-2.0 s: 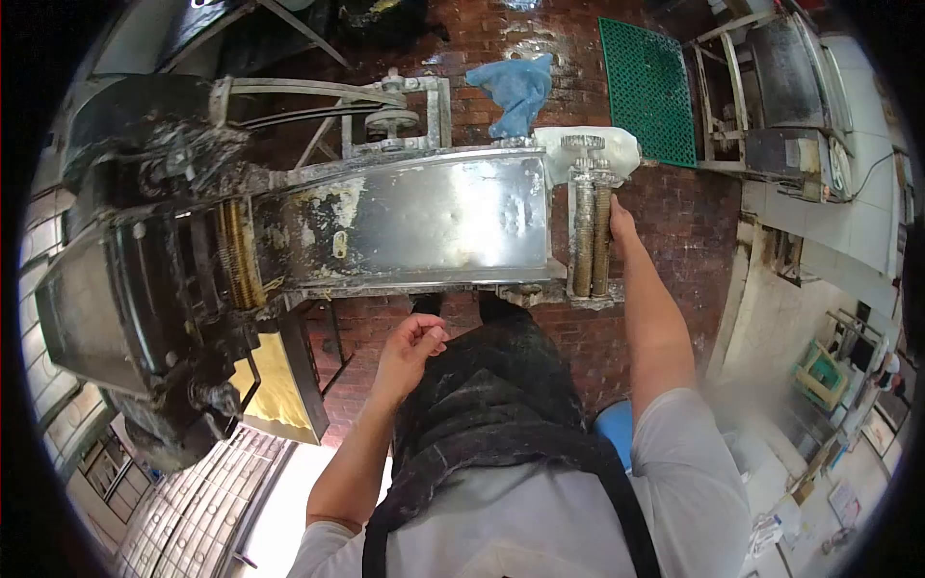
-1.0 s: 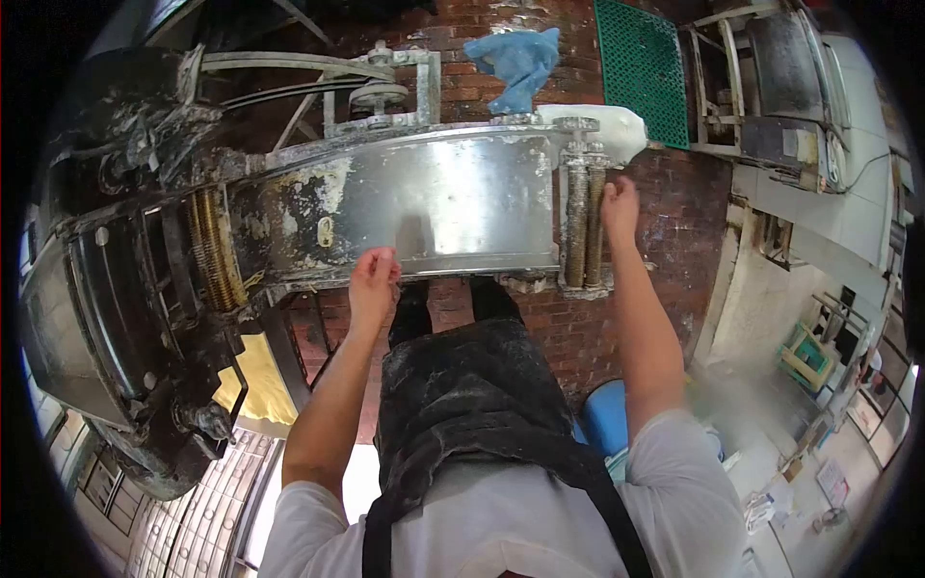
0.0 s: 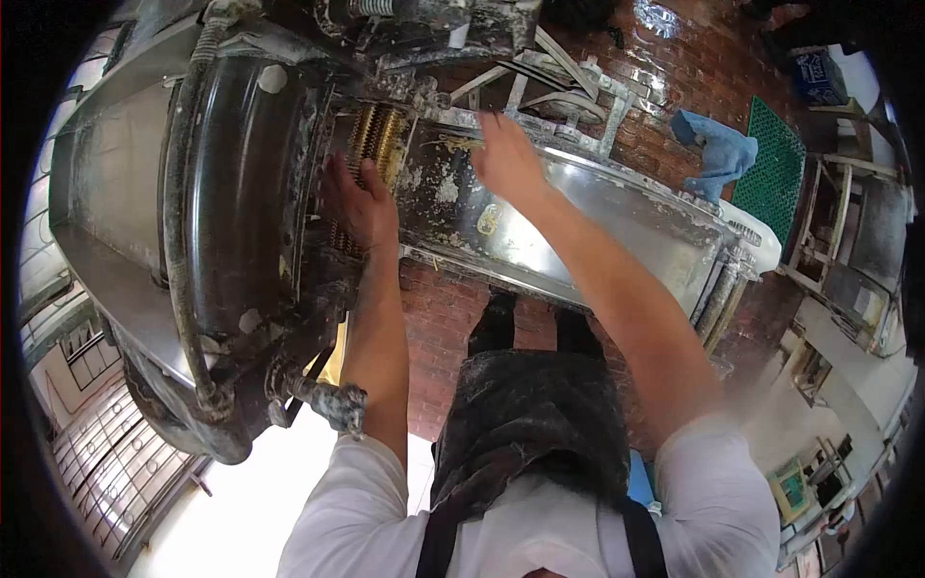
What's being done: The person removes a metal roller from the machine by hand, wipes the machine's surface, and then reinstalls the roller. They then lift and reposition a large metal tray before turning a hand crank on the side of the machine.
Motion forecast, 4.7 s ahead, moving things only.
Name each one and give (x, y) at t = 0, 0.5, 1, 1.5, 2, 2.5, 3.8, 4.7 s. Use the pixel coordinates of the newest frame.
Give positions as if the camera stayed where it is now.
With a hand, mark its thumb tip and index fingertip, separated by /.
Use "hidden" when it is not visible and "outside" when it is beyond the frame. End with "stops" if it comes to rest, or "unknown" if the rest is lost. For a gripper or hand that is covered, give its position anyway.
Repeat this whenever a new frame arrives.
grooved brass cutter roller: (370, 162) (370, 162) (370, 162) (370, 161) (449, 189) (610, 255) (593, 234) (593, 231)
left hand: (365, 160)/(340, 151) (373, 158)/(346, 144) (378, 159)/(346, 144) (362, 150)/(339, 142) (409, 148)/(431, 181) (593, 211)/(589, 226) (568, 186)/(562, 180) (586, 291)/(588, 282)
right hand: (480, 146)/(483, 116) (438, 114)/(446, 99) (456, 104)/(458, 98) (426, 120)/(414, 140) (479, 137)/(455, 149) (648, 227)/(629, 224) (596, 298)/(599, 298) (623, 237)/(645, 215)

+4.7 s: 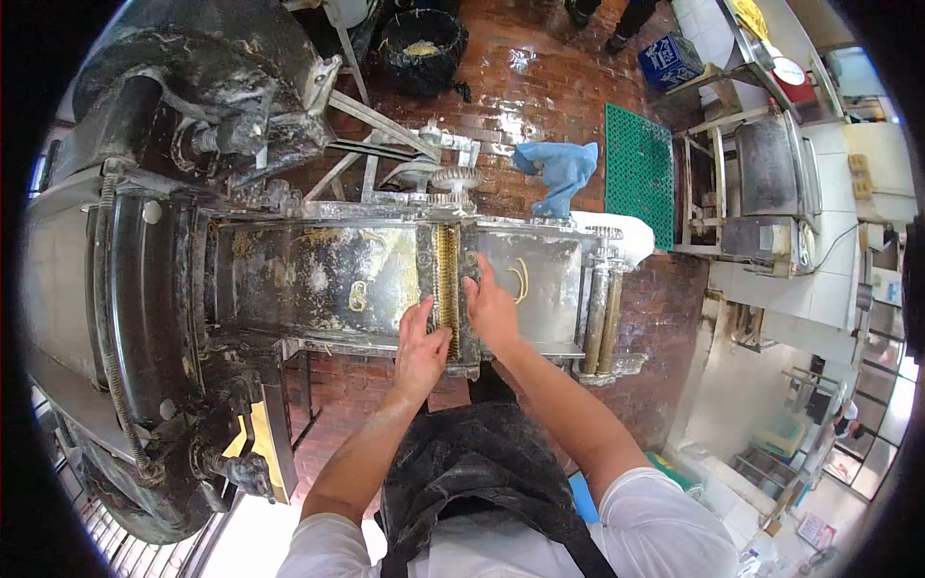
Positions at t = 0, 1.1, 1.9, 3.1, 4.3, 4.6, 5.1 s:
grooved brass cutter roller: (447, 282) (445, 289) (445, 289) (497, 293) (466, 269) (465, 282) (479, 286)
left hand: (448, 336)/(447, 328) (435, 342)/(431, 331) (422, 263)/(413, 259) (471, 250)/(491, 261) (454, 250)/(478, 257) (430, 226)/(454, 233) (484, 252)/(460, 226)
right hand: (468, 278)/(484, 252) (464, 280)/(480, 256) (487, 260)/(495, 243) (506, 291)/(531, 251) (450, 286)/(461, 246) (487, 249)/(469, 258) (486, 246)/(460, 252)

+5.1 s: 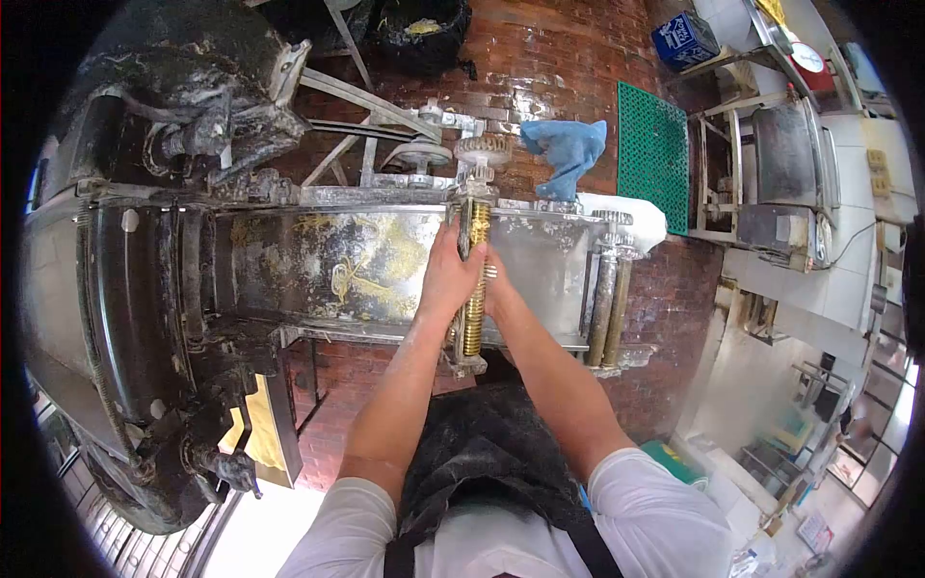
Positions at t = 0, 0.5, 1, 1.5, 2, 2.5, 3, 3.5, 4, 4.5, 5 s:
grooved brass cutter roller: (474, 275) (497, 286) (507, 286) stops
left hand: (478, 239)/(453, 211) (479, 243)/(485, 232) (482, 247)/(472, 227) (482, 245)/(480, 235) (422, 253)/(412, 244) (462, 242)/(477, 247) (465, 307)/(456, 286) (457, 304)/(449, 295) (447, 302)/(430, 282) (361, 341)/(329, 335) (304, 397)/(297, 396)
right hand: (482, 232)/(456, 238) (514, 248)/(515, 256) (509, 252)/(538, 249) (508, 250)/(535, 245) (507, 252)/(538, 245) (539, 234)/(528, 247) (537, 234)/(521, 250) (533, 234)/(519, 249) (531, 234)/(519, 246) (529, 237)/(511, 242) (535, 233)/(524, 244)

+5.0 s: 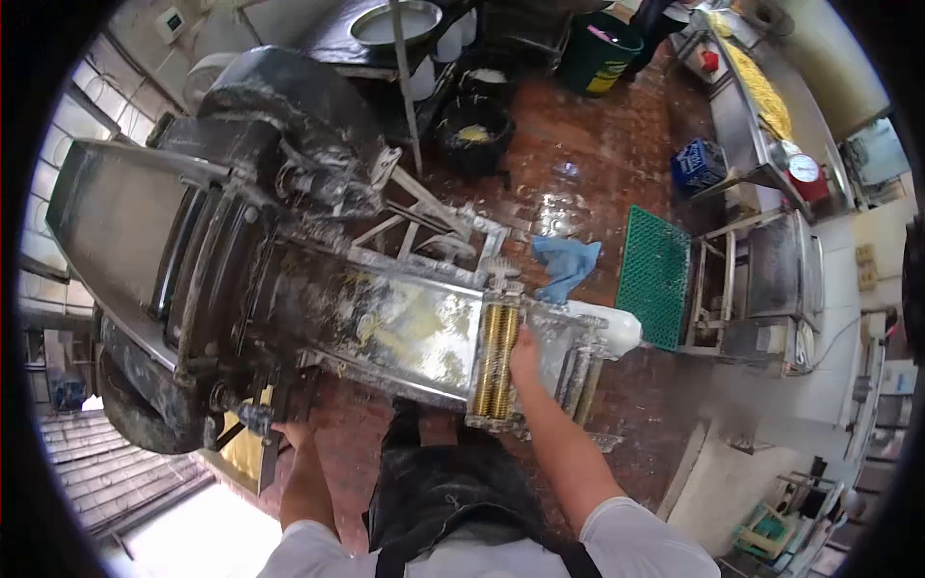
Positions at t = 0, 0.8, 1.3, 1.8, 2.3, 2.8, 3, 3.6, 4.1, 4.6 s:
grooved brass cutter roller: (494, 360) (496, 359) (493, 358) (587, 403) (618, 402) stops
left hand: (304, 413)/(298, 410) (306, 412)/(295, 416) (429, 355)/(418, 339) (441, 356)/(431, 339) (441, 358)/(433, 339) (437, 357)/(427, 340) (437, 362)/(427, 343) (404, 378)/(387, 353) (412, 386)/(396, 361) unknown
right hand: (525, 322)/(516, 331) (525, 321)/(515, 332) (524, 314)/(509, 325) (622, 364)/(599, 371) (646, 364)/(629, 374) (639, 364)/(642, 366) (573, 347)/(588, 333) (493, 383)/(498, 379) stops

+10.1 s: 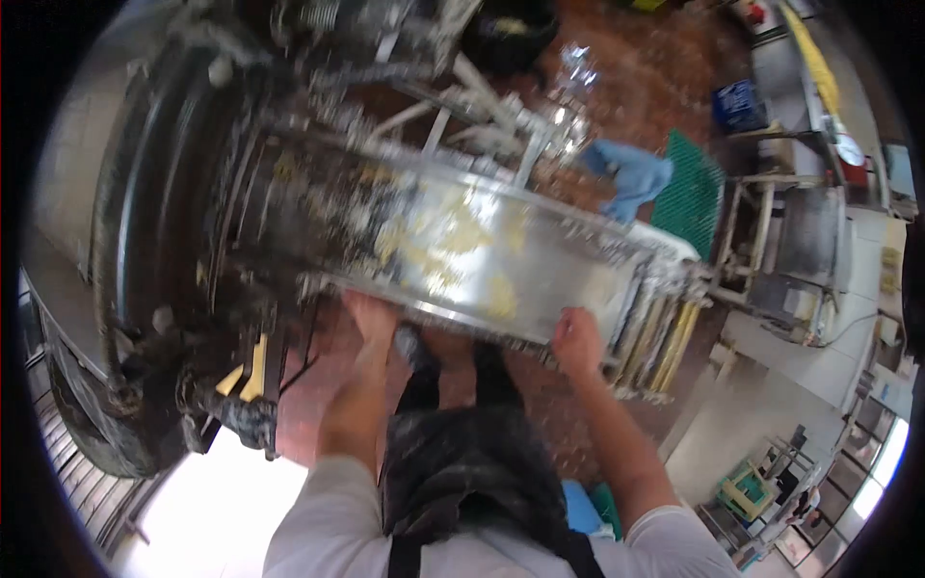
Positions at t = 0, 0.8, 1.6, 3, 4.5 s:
long metal tray: (451, 246) (462, 242) (506, 325) (485, 296) (432, 268)
left hand: (389, 288)/(379, 270) (383, 270)/(372, 275) (350, 281)/(377, 271) (441, 198)/(449, 187) (347, 277)/(352, 277)
right hand: (567, 318)/(569, 311) (562, 322)/(569, 307) (679, 313)/(640, 275) (654, 453)/(661, 419) (547, 231)/(535, 208)

